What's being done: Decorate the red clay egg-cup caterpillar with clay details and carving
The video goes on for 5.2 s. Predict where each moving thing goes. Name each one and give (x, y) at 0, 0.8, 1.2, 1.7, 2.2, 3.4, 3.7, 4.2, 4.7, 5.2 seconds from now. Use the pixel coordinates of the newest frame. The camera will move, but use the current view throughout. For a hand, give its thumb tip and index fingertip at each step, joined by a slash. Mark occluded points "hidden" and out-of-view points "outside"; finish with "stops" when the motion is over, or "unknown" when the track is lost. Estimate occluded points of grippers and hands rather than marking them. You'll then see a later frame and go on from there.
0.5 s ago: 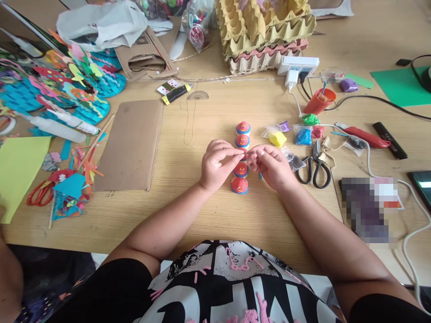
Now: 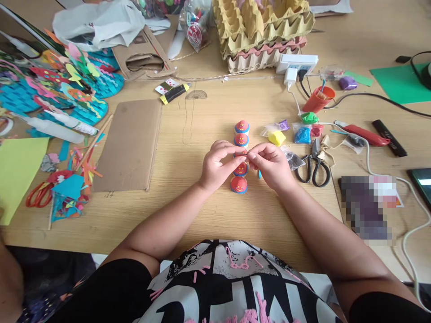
left hand: (245, 156)/(247, 152) (244, 155)/(244, 151) (247, 163)/(247, 150) (245, 155)/(246, 153) (245, 156)/(247, 154) (244, 156)/(245, 157) (245, 156)/(246, 154) (243, 155)/(242, 157) (241, 154)/(240, 159) (240, 153)/(237, 161)
right hand: (248, 154)/(251, 156) (249, 152)/(251, 155) (250, 151)/(252, 155) (249, 152)/(251, 156) (249, 153)/(247, 156) (247, 154)/(249, 157) (250, 152)/(251, 157) (249, 152)/(249, 158) (251, 149)/(248, 160) (254, 148)/(247, 162)

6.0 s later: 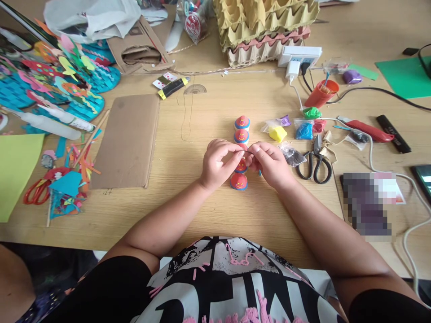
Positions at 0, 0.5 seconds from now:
right hand: (252, 144)/(249, 158) (246, 151)/(249, 149)

